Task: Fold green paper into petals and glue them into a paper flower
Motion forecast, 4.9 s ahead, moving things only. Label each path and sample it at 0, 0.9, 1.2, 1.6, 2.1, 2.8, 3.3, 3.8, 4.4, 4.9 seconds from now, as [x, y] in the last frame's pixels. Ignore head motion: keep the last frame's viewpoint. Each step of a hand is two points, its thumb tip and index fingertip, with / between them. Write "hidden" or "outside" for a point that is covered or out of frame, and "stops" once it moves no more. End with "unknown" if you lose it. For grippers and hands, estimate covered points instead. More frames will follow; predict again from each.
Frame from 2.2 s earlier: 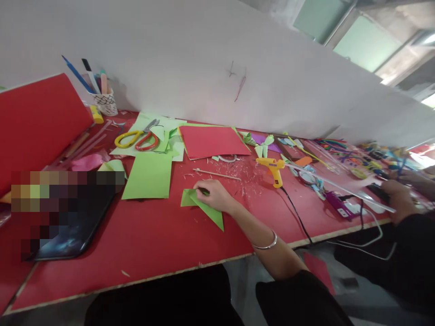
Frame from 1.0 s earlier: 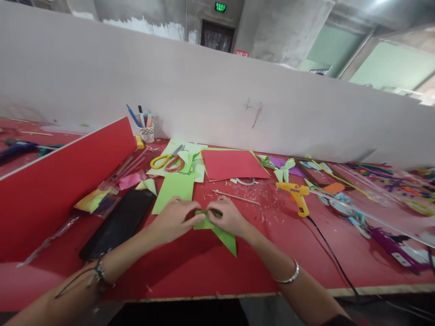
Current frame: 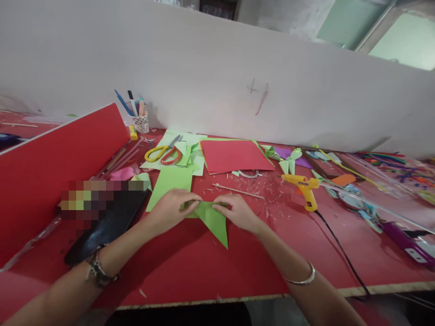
green folded paper sheet: [213, 220] [218, 221] [209, 208] [208, 211] [208, 217] [202, 227] [201, 226] [202, 215] [202, 215] [201, 207]
small green paper strip: hidden hidden hidden hidden hidden hidden hidden [219, 210] [220, 208] [216, 197]
left hand: [200, 202]/[198, 208] [203, 213]/[203, 214] [197, 203]/[192, 211] [202, 208]/[198, 213] [193, 202]/[202, 192] [203, 202]/[195, 214] [199, 198]/[191, 211] [201, 201]/[186, 213] [199, 199]/[185, 211] [196, 197]/[183, 208]
right hand: [211, 207]/[211, 212] [212, 209]/[209, 213] [233, 193]/[225, 196] [210, 211]/[217, 193] [215, 201]/[216, 204] [211, 206]/[217, 218] [212, 207]/[215, 218] [217, 198]/[217, 210] [219, 196]/[220, 207] [220, 198]/[221, 208]

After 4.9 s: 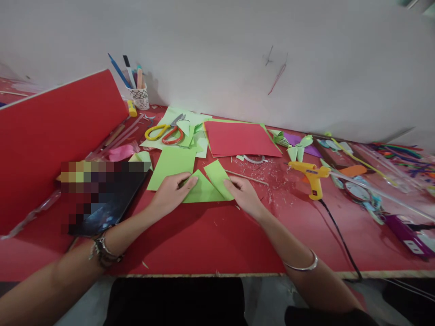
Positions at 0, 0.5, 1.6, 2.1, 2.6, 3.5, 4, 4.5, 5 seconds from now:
green folded paper sheet: [203, 189] [198, 175] [195, 183] [200, 192] [212, 179] [204, 210] [207, 221] [223, 210] [202, 223]
small green paper strip: [220, 179] [222, 178] [229, 168] [202, 130] [190, 134] stops
left hand: [198, 179]/[185, 189] [205, 185]/[196, 198] [207, 192]/[200, 198] [208, 204]/[212, 198] [208, 192]/[204, 197] [189, 206]/[177, 224] [198, 210]/[195, 212] [164, 188]/[159, 197] [198, 208]/[210, 198]
right hand: [223, 181]/[224, 191] [223, 180]/[224, 188] [233, 171]/[232, 175] [206, 135]/[208, 129] [203, 121]/[199, 128] [237, 194]/[236, 203] [204, 212]/[214, 217] [232, 198]/[241, 212] [207, 207]/[203, 212]

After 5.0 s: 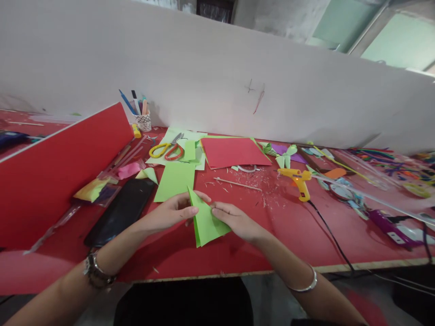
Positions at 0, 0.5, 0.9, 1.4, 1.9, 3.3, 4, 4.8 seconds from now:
left hand: [202, 209]/[211, 203] [202, 204]/[208, 205] [204, 201]/[191, 218] [205, 207]/[205, 217] [197, 218]/[204, 190] [196, 226]/[188, 234] [195, 229]/[202, 216] [186, 234]/[207, 214]
right hand: [209, 210]/[206, 216] [207, 210]/[200, 212] [221, 217]/[226, 188] [231, 259]/[219, 219] [224, 232]/[219, 235] [222, 216]/[227, 223] [222, 215]/[226, 220] [218, 220]/[214, 215]

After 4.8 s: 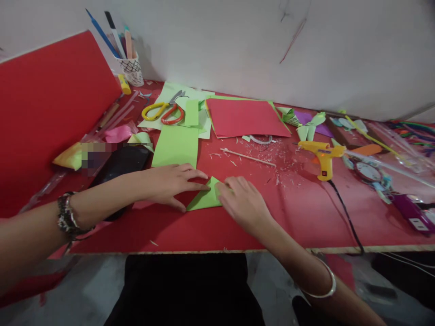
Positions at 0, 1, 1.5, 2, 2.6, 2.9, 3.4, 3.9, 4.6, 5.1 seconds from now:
green folded paper sheet: [209, 196] [215, 196] [217, 192] [218, 193] [219, 192] [217, 200] [217, 208] [208, 203] [232, 168] [207, 179]
left hand: [186, 208]/[210, 189] [187, 207]/[210, 189] [207, 209]/[217, 184] [221, 180]/[213, 183] [167, 162]/[161, 170] [203, 193]/[191, 205] [211, 196]/[192, 218] [198, 192]/[183, 208] [172, 161]/[174, 154] [201, 162]/[218, 156]
right hand: [221, 195]/[218, 189] [249, 215]/[242, 204] [227, 204]/[218, 190] [228, 182]/[229, 186] [240, 180]/[242, 188] [230, 180]/[229, 186] [234, 189]/[232, 197] [222, 190]/[225, 192] [248, 164]/[248, 179] [219, 174]/[218, 187]

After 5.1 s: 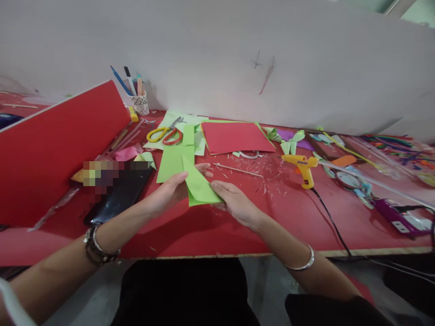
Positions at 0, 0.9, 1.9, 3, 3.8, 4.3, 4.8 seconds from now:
green folded paper sheet: [200, 187] [196, 179] [205, 173] [213, 168] [215, 169] [210, 168] [208, 170]
left hand: [194, 172]/[209, 169] [196, 168]/[200, 167] [195, 169]/[194, 173] [197, 172]/[201, 164] [205, 179]/[199, 185] [207, 179]/[205, 177] [206, 180]/[204, 187]
right hand: [210, 183]/[210, 195] [211, 172]/[210, 183] [219, 176]/[214, 177] [224, 172]/[228, 173] [217, 176]/[215, 182] [212, 179]/[214, 187] [210, 181]/[211, 189]

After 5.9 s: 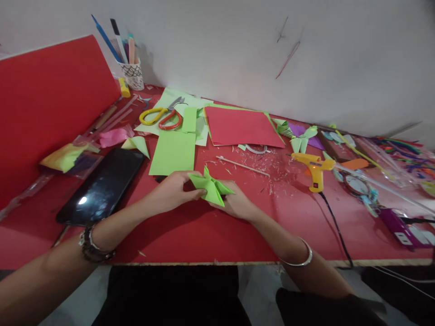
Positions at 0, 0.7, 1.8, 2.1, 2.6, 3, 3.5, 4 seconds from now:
green folded paper sheet: [211, 187] [211, 180] [209, 184] [209, 180] [210, 178] [206, 180] [210, 178] [209, 178]
left hand: [207, 193]/[209, 191] [209, 188]/[212, 184] [209, 184]/[212, 195] [208, 185]/[204, 199] [216, 192]/[216, 194] [217, 189]/[213, 196] [216, 185]/[207, 198] [211, 183]/[206, 204]
right hand: [206, 199]/[206, 197] [207, 190]/[207, 191] [209, 183]/[207, 178] [212, 182]/[211, 181] [210, 183]/[216, 185] [210, 184]/[213, 189] [214, 180]/[214, 179] [211, 180]/[214, 196]

